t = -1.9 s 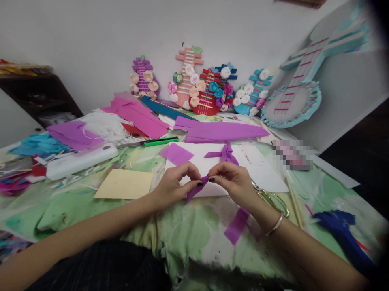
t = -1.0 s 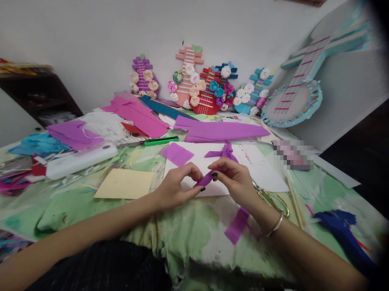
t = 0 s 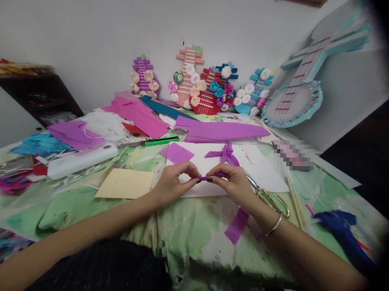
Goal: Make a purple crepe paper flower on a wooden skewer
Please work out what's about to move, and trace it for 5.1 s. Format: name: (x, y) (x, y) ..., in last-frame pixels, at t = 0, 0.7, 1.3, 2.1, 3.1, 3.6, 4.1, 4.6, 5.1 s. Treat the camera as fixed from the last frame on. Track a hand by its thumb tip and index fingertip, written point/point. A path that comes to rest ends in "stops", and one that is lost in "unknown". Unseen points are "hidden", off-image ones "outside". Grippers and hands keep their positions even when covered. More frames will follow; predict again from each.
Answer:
folded purple crepe paper petal: (233, 160) (233, 160) (233, 160) (238, 158) (202, 169) hidden hidden hidden hidden
left hand: (199, 179)/(199, 177) (199, 178)/(199, 173) (198, 178)/(194, 166) (194, 178)/(197, 173) (189, 173)/(192, 171) (197, 183)/(200, 184) (192, 182)/(195, 183) (196, 190)/(200, 181) (195, 184)/(203, 187)
right hand: (208, 177)/(207, 177) (208, 178)/(203, 177) (210, 179)/(204, 178) (245, 158)/(241, 159) (215, 178)/(211, 178) (213, 179)/(208, 180) (212, 179)/(207, 178) (213, 181)/(206, 182) (215, 178)/(208, 179)

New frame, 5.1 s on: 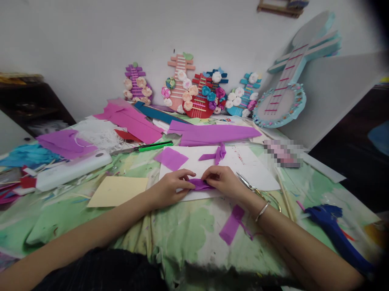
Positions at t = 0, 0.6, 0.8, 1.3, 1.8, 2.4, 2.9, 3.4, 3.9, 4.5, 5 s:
folded purple crepe paper petal: (218, 157) (218, 157) (218, 157) (218, 157) (218, 157) (218, 157) (218, 157) (218, 157) (217, 155) (217, 153) (195, 165)
left hand: (189, 187)/(197, 190) (187, 180)/(196, 179) (189, 180)/(196, 180) (188, 183)/(198, 178) (188, 181)/(188, 186) (189, 183)/(189, 182) (189, 183)/(190, 182) (188, 182)/(188, 185) (188, 183)/(189, 185) (189, 184)/(192, 186) (187, 179)/(190, 181)
right hand: (208, 181)/(202, 181) (205, 183)/(195, 174) (205, 180)/(196, 176) (205, 185)/(196, 181) (204, 181)/(202, 182) (202, 179)/(199, 184) (202, 182)/(195, 178) (204, 181)/(200, 183) (215, 166)/(207, 162) (223, 161)/(217, 160) (213, 166)/(207, 172)

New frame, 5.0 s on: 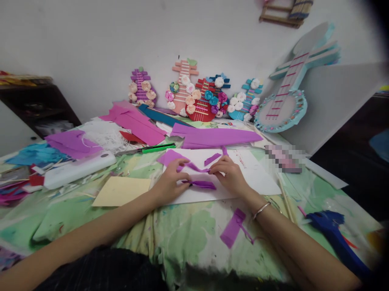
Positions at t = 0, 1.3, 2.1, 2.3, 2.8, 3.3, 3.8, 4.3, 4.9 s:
folded purple crepe paper petal: (202, 185) (203, 187) (202, 186) (202, 186) (200, 184) (196, 185) stops
folded purple crepe paper petal: (212, 159) (204, 164) (201, 179) hidden hidden hidden hidden hidden hidden
right hand: (215, 169)/(209, 175) (214, 170)/(213, 166) (211, 180)/(205, 179) (211, 181)/(204, 179) (206, 185)/(200, 180) (206, 185)/(200, 185) (206, 185)/(200, 185) (202, 182)/(194, 180) (204, 183)/(196, 181)

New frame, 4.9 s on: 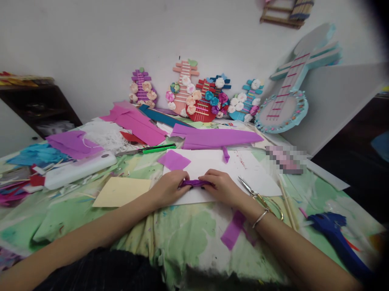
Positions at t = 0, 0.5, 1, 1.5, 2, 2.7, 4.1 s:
folded purple crepe paper petal: (195, 184) (194, 183) (194, 183) (207, 162) (246, 149) (223, 164) (223, 164)
purple crepe paper square: (174, 160) (174, 160) (174, 160) (175, 160) (176, 162) (187, 174) (194, 181)
left hand: (190, 185)/(187, 183) (189, 184)/(184, 184) (192, 185)/(189, 182) (183, 172)/(184, 168) (174, 170)/(180, 168) (187, 183)/(192, 183) (191, 189)/(196, 189)
right hand: (204, 184)/(197, 181) (204, 183)/(196, 181) (203, 183)/(196, 182) (219, 169)/(213, 167) (252, 155)/(251, 148) (208, 184)/(204, 172) (203, 188)/(198, 184)

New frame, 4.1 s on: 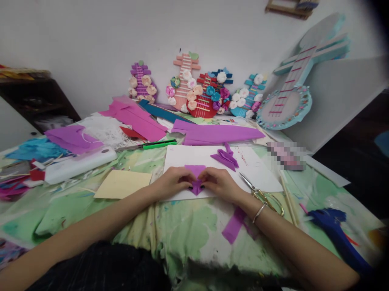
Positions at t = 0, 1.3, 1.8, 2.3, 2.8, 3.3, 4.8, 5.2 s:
left hand: (193, 185)/(197, 184) (192, 186)/(195, 183) (196, 192)/(199, 194) (189, 210)/(196, 200) (191, 213)/(201, 199) (190, 212)/(201, 198) (194, 224)/(205, 196) (187, 208)/(197, 192)
right hand: (204, 184)/(199, 180) (200, 183)/(195, 188) (201, 187)/(195, 191) (203, 186)/(195, 189) (203, 183)/(196, 188) (203, 182)/(195, 176) (208, 186)/(200, 181) (208, 184)/(200, 182)

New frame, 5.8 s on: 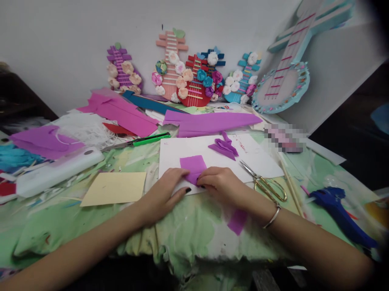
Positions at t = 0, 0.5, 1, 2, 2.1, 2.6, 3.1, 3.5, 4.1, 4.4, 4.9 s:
purple crepe paper square: (193, 168) (192, 169) (192, 169) (193, 171) (192, 171) (194, 171) (186, 180) (190, 184) (191, 181) (189, 176) (192, 175)
left hand: (187, 188)/(191, 174) (188, 177)/(193, 171) (188, 178)/(193, 172) (189, 179)/(195, 161) (186, 177)/(193, 160) (182, 178)/(189, 175) (190, 190)/(187, 180) (187, 188)/(187, 187) (186, 191)/(191, 188) (183, 184)/(187, 184) (184, 186)/(191, 191)
right hand: (205, 185)/(196, 188) (207, 187)/(198, 193) (205, 190)/(199, 196) (205, 191)/(198, 196) (205, 191)/(197, 196) (206, 182)/(209, 184) (195, 193)/(191, 188) (196, 193)/(190, 192) (199, 182)/(196, 185) (197, 193)/(189, 182) (204, 183)/(198, 188)

